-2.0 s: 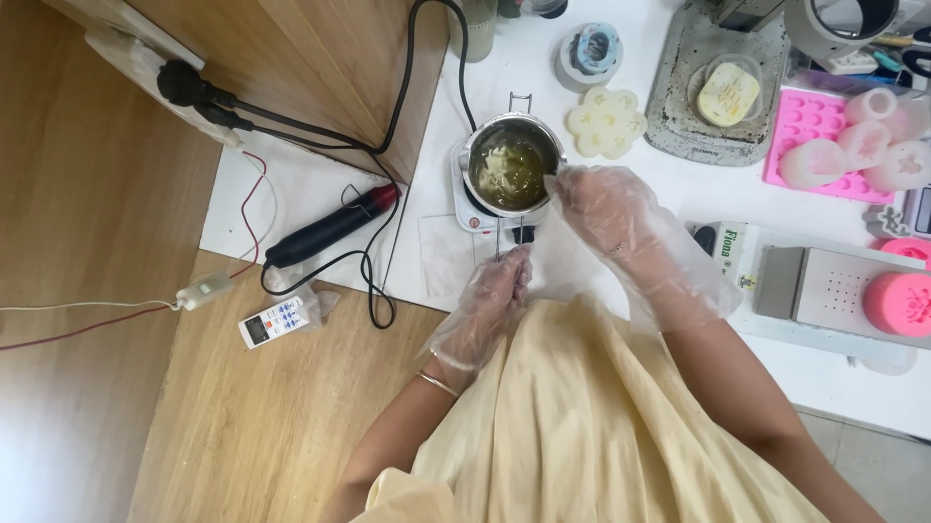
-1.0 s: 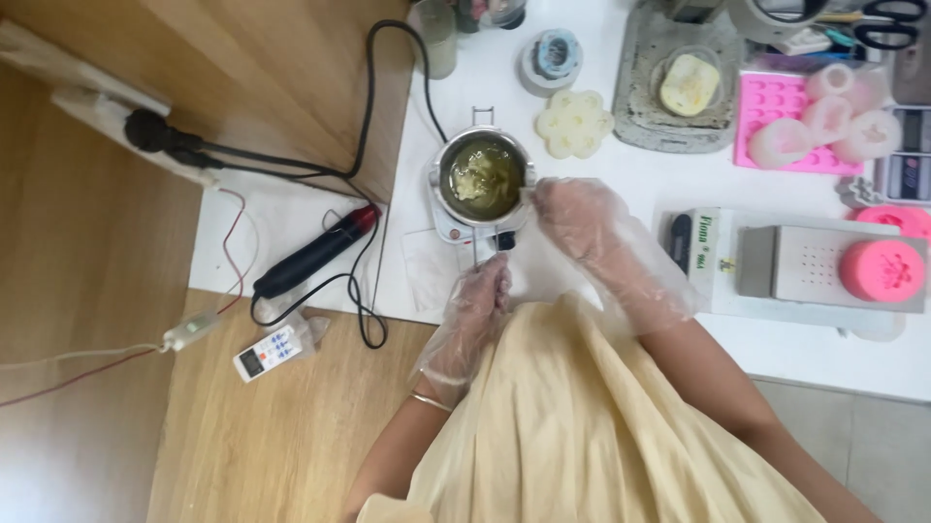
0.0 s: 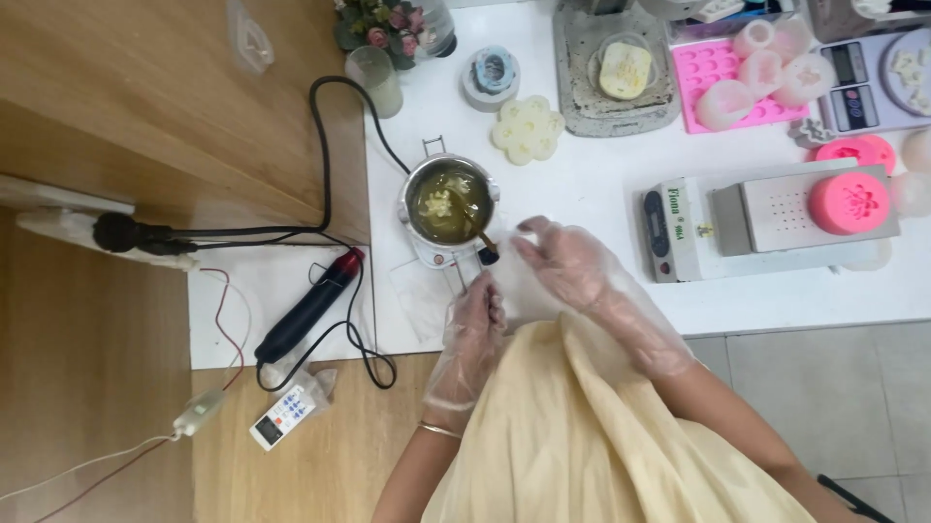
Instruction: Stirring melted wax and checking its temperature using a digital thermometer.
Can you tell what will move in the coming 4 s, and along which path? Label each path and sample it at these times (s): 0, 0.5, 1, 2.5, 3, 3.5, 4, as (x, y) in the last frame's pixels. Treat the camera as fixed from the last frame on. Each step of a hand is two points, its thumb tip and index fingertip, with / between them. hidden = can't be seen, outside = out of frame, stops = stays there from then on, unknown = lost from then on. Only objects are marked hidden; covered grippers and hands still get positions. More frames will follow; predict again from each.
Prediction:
steel melting pot with wire handle: (448, 202) (450, 208) (458, 218) stops
translucent white oblong silicone mold: (761, 73) (761, 73) (761, 73) hidden (789, 81) (903, 78) (656, 241)
left hand: (485, 273)/(490, 291) (486, 280)/(495, 290) (469, 308)/(475, 301) (645, 320)/(627, 311) (693, 288)/(674, 275) (730, 271)/(722, 250) (638, 348)/(633, 337)
right hand: (513, 240)/(523, 229) (556, 286)/(556, 280) (566, 292)/(562, 282) (768, 100)/(748, 85) (777, 105)/(747, 94) (886, 86)/(908, 90) (667, 249)/(677, 230)

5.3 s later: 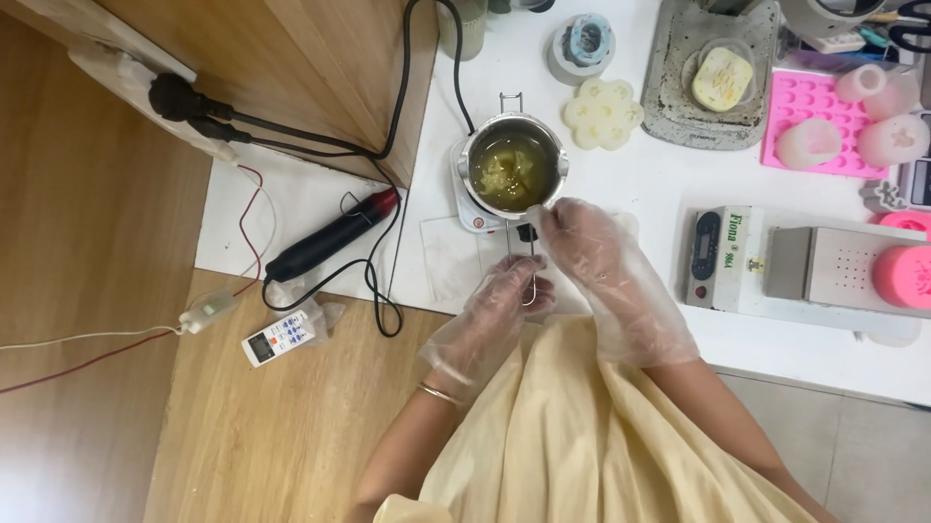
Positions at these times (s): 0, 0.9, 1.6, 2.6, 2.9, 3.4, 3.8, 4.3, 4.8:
gold stirring spoon: (524, 189) (558, 167) (549, 185) (535, 185) (547, 176) (534, 172) (545, 155) stops
left hand: (538, 261)/(540, 263) (533, 247)/(538, 263) (527, 246)/(532, 255) (527, 254)/(530, 264) (525, 256)/(529, 265) (525, 256)/(529, 266) (519, 248)/(527, 270) (477, 230)/(503, 279) (475, 229)/(491, 285)
right hand: (538, 210)/(554, 237) (572, 186)/(601, 206) (563, 197)/(590, 208) (570, 206)/(577, 232) (569, 191)/(585, 208) (570, 190)/(585, 214) (562, 168)/(594, 181) (575, 146)/(603, 156) (572, 156)/(594, 153)

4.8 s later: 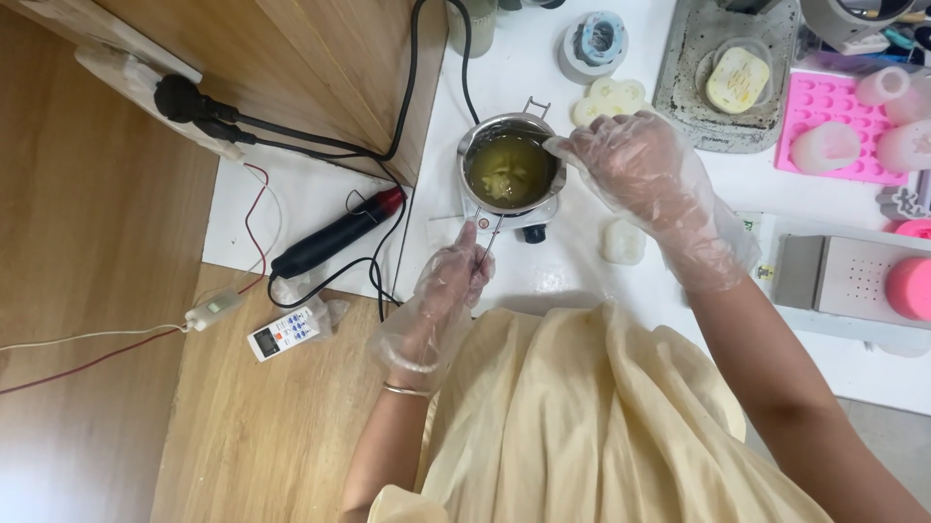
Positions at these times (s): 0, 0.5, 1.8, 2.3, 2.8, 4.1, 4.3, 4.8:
gold stirring spoon: (535, 138) (532, 147) (497, 170) (495, 164) (495, 167) (495, 160) (499, 162) (497, 171)
right hand: (562, 147)/(584, 144) (546, 155)/(585, 153) (513, 168)/(527, 204) (510, 162)/(523, 203) (508, 164)/(521, 201) (511, 152)/(523, 192) (523, 156)/(531, 189) (514, 173)/(527, 203)

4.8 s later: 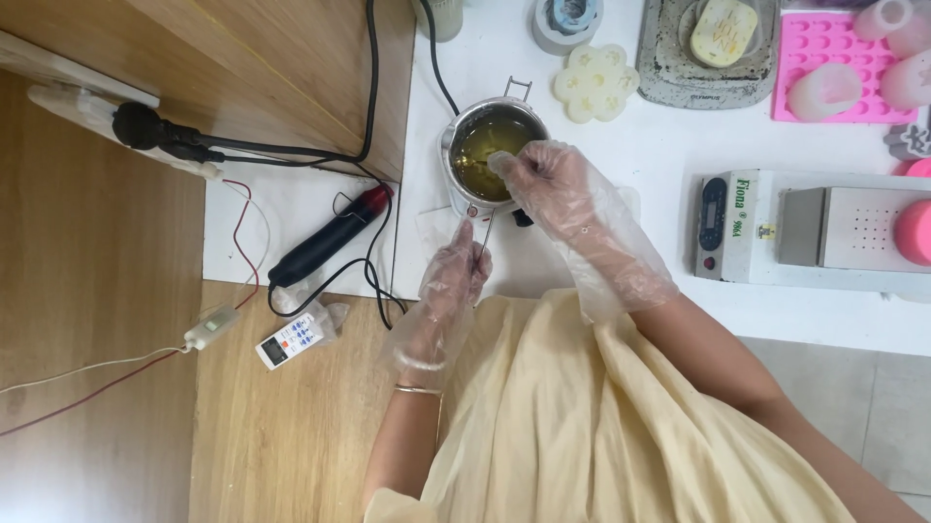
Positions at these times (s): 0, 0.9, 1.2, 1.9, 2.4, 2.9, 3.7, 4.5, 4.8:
gold stirring spoon: (479, 161) (492, 159) (493, 172) (493, 186) (515, 165) (533, 179) (510, 160) (513, 146) (530, 159)
right hand: (496, 162)/(513, 192) (519, 178)/(539, 188) (523, 187)/(538, 192) (519, 202)/(539, 209) (547, 186)/(561, 190) (553, 188)/(558, 186) (540, 176)/(554, 184) (535, 167)/(550, 182) (551, 178)/(567, 192)

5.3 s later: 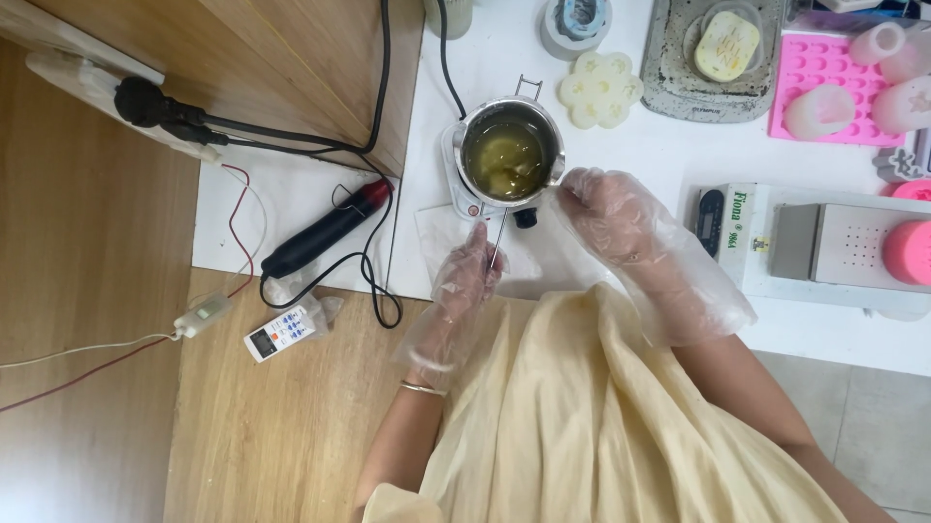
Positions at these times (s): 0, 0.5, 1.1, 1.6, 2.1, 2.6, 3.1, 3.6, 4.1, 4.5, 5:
gold stirring spoon: (538, 180) (518, 167) (535, 166) (528, 155) (520, 158) (520, 156) (536, 142) (522, 140) (529, 140) (519, 149) (516, 149)
right hand: (560, 189)/(572, 196) (548, 185)/(553, 188) (562, 175)/(577, 185) (558, 170)/(566, 177) (552, 172)/(558, 178) (546, 170)/(555, 180) (559, 158)/(576, 174) (547, 155)/(570, 169) (550, 161)/(573, 179) (545, 167)/(561, 180) (536, 167)/(558, 179)

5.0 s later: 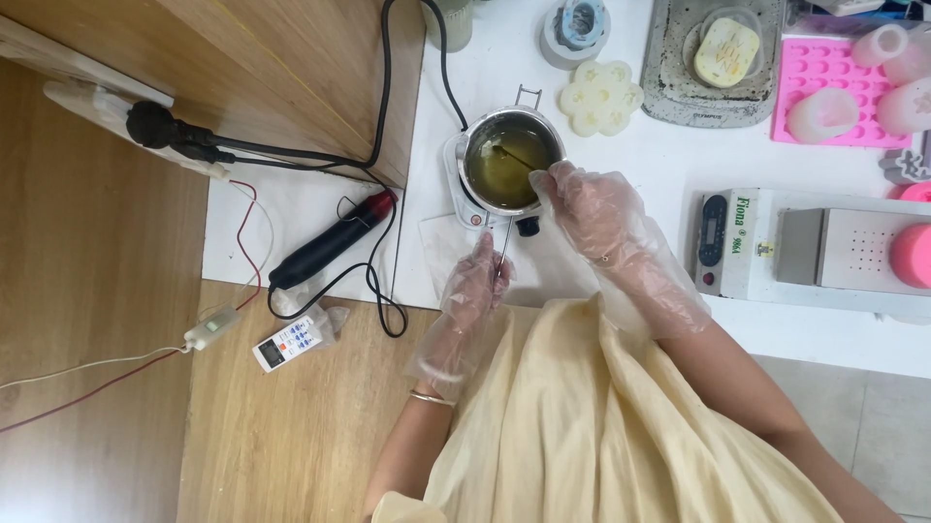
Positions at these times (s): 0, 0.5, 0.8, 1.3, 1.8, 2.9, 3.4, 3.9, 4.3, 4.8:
steel melting pot with wire handle: (512, 161) (512, 161) (511, 161) (509, 162) (510, 161) (508, 159) (504, 156) (501, 154) (494, 150) (490, 146)
gold stirring spoon: (515, 160) (516, 157) (516, 155) (534, 166) (535, 154) (545, 154) (528, 178) (532, 189) (525, 180) (525, 180)
left hand: (485, 230)/(505, 279) (485, 231)/(506, 279) (484, 231)/(505, 278) (485, 232)/(505, 279) (485, 232)/(504, 279) (487, 230)/(506, 276) (487, 230)/(511, 270) (500, 235)/(509, 254) (501, 226)/(503, 251) (492, 226)/(511, 244)
right hand: (535, 178)/(558, 189) (533, 174)/(556, 189) (534, 170)/(558, 188) (559, 192)/(574, 195) (561, 169)/(580, 185) (580, 159)/(589, 163) (554, 173)/(563, 190) (562, 198)/(571, 205) (645, 245)/(644, 238) (666, 240)/(635, 233)

